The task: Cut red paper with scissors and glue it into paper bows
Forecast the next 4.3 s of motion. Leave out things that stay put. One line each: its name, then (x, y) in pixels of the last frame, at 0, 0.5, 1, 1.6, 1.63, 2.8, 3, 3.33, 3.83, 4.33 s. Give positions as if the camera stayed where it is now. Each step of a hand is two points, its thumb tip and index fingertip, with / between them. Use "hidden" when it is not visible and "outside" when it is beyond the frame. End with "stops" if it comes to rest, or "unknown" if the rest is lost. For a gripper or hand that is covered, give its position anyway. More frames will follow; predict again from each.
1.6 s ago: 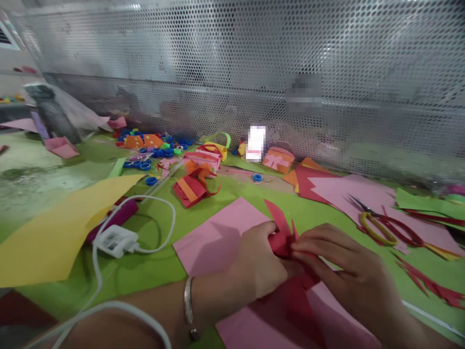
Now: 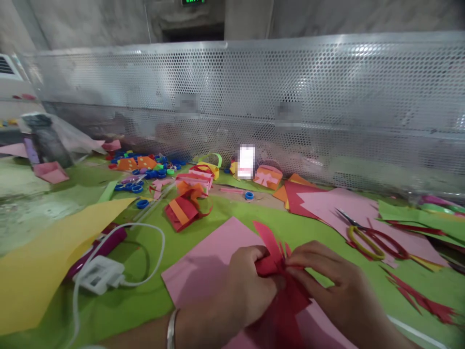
red paper bow: (281, 268) (281, 271) (289, 282) (293, 283) (293, 283) (304, 302) (302, 299) (298, 302) stops
left hand: (280, 282)/(284, 271) (283, 283)/(286, 262) (284, 289)/(289, 272) (278, 291)/(290, 279) (279, 291)/(291, 279) (298, 314)/(313, 301) (298, 312)/(315, 302) (293, 311)/(302, 311) (296, 296)/(309, 295) (276, 291)/(301, 308)
right hand: (291, 261)/(286, 269) (289, 268)/(283, 224) (302, 252)/(289, 240) (298, 279)/(290, 265) (298, 277)/(291, 265) (308, 292)/(300, 282) (302, 288)/(294, 277) (299, 290)/(292, 278) (292, 291)/(281, 275) (301, 297)/(288, 280)

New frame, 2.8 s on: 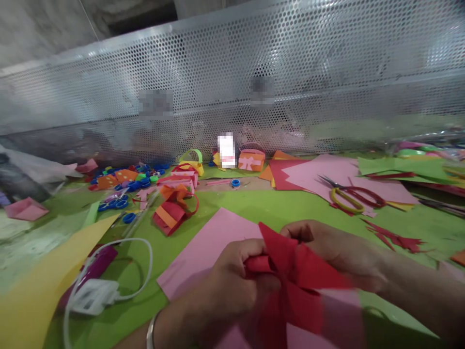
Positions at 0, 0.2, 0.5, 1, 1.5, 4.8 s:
red paper bow: (285, 274) (283, 273) (280, 276) (282, 279) (278, 279) (266, 246)
left hand: (280, 287)/(292, 272) (280, 285)/(294, 273) (277, 285)/(284, 283) (278, 271)/(288, 268) (260, 271)/(283, 280) (270, 247)/(265, 241)
right hand: (286, 266)/(281, 257) (280, 264)/(277, 253) (278, 265)/(274, 255) (275, 267)/(268, 254) (281, 271)/(271, 258) (273, 246)/(262, 236)

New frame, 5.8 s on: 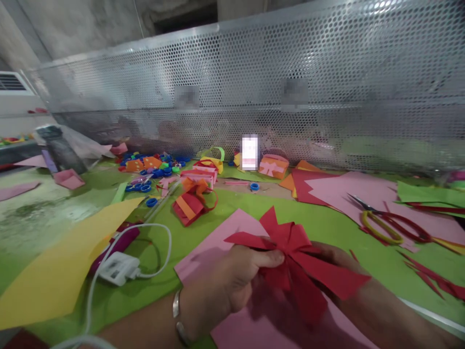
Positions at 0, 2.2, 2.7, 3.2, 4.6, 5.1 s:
red paper bow: (288, 255) (281, 248) (290, 240) (302, 235) (280, 250) (285, 252)
left hand: (287, 256)/(287, 253) (279, 255)/(271, 239) (295, 258)/(282, 247) (271, 237)/(263, 231) (285, 255)/(281, 252) (282, 259)/(276, 262)
right hand: (307, 258)/(295, 249) (306, 252)/(306, 249) (334, 242)/(327, 205) (304, 243)/(300, 233) (291, 265)/(287, 268) (299, 262)/(298, 277)

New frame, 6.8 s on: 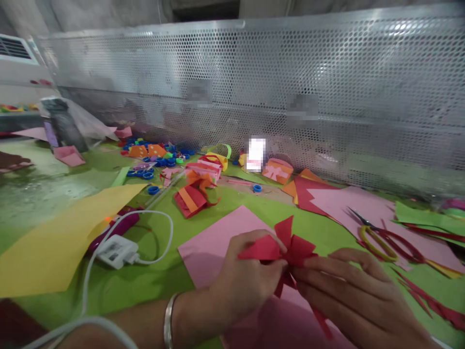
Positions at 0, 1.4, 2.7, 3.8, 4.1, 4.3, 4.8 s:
red paper bow: (288, 255) (293, 258) (292, 270) (291, 253) (291, 254) (291, 255) (296, 257)
left hand: (283, 261)/(287, 258) (292, 278)/(289, 264) (295, 284)/(296, 277) (291, 261)/(287, 258) (294, 259)/(289, 249) (289, 257)/(282, 253) (304, 275)/(294, 258)

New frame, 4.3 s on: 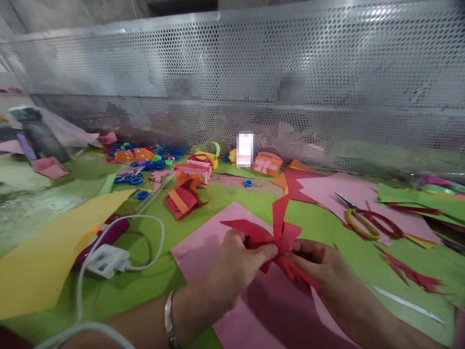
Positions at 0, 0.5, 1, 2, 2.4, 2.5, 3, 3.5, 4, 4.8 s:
red paper bow: (280, 246) (284, 248) (280, 246) (283, 244) (284, 248) (283, 247) (276, 244) (279, 248) (277, 248) (290, 243)
left hand: (278, 249)/(271, 246) (291, 264)/(281, 249) (282, 252)/(275, 255) (283, 250)/(273, 247) (283, 255)/(277, 253) (283, 252)/(277, 253) (278, 243)/(275, 246) (282, 247)/(279, 252) (271, 234)/(274, 242) (277, 240)/(285, 252)
right hand: (276, 263)/(283, 259) (282, 260)/(287, 258) (276, 261)/(283, 264) (279, 259)/(282, 261) (282, 259)/(286, 267) (280, 259)/(282, 264) (274, 258)/(278, 263) (277, 260)/(280, 265) (284, 258)/(277, 253) (393, 248)/(301, 233)

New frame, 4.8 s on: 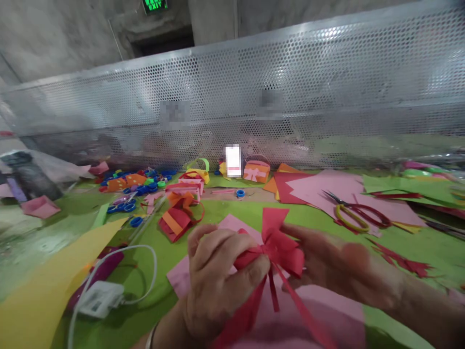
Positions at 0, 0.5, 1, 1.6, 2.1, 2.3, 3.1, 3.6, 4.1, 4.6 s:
red paper bow: (272, 254) (283, 263) (280, 276) (285, 249) (280, 253) (277, 254) (277, 258) (283, 281) (281, 289) (286, 291)
left hand: (260, 252)/(270, 263) (278, 273)/(288, 276) (272, 261)/(271, 260) (274, 259)/(265, 264) (291, 280)/(276, 263) (281, 262)/(270, 265) (274, 272)/(270, 257) (267, 250)/(271, 267) (284, 285)/(280, 289) (284, 287)/(279, 269)
right hand: (352, 247)/(282, 242) (282, 270)/(285, 260) (285, 278)/(283, 273) (289, 249)/(288, 253) (282, 255)/(279, 254) (281, 256)/(280, 261) (276, 259)/(273, 248) (292, 285)/(264, 249) (283, 285)/(266, 272) (293, 290)/(287, 284)

